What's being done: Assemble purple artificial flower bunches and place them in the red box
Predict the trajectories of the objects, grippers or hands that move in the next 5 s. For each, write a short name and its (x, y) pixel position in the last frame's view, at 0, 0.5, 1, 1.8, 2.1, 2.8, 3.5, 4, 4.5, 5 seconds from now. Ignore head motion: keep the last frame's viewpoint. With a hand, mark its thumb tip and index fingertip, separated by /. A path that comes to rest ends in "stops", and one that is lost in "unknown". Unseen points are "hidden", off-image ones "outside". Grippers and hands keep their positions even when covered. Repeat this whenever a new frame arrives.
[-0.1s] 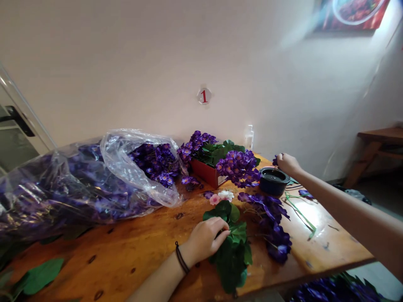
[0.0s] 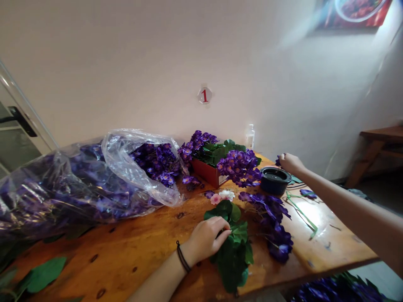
purple flower bunch with green leaves: (251, 230) (250, 231) (243, 227) (241, 226) (240, 226) (239, 225) (238, 221) (235, 221) stops
small purple flower head: (279, 160) (300, 163) (262, 196) (255, 199) (255, 200) (254, 200) hidden hidden hidden hidden
left hand: (229, 232)/(229, 235) (229, 231)/(228, 234) (223, 224)/(222, 228) (222, 223)/(221, 227) (222, 223)/(220, 227) (221, 223)/(220, 227) (218, 219)/(217, 223) stops
right hand: (276, 157)/(275, 166) (302, 151)/(294, 157) (263, 185)/(261, 197) (258, 189)/(255, 201) (257, 189)/(255, 201) (257, 190)/(255, 203) (240, 205)/(241, 194) (237, 208)/(241, 199) (236, 206)/(240, 200) (235, 204)/(240, 198)

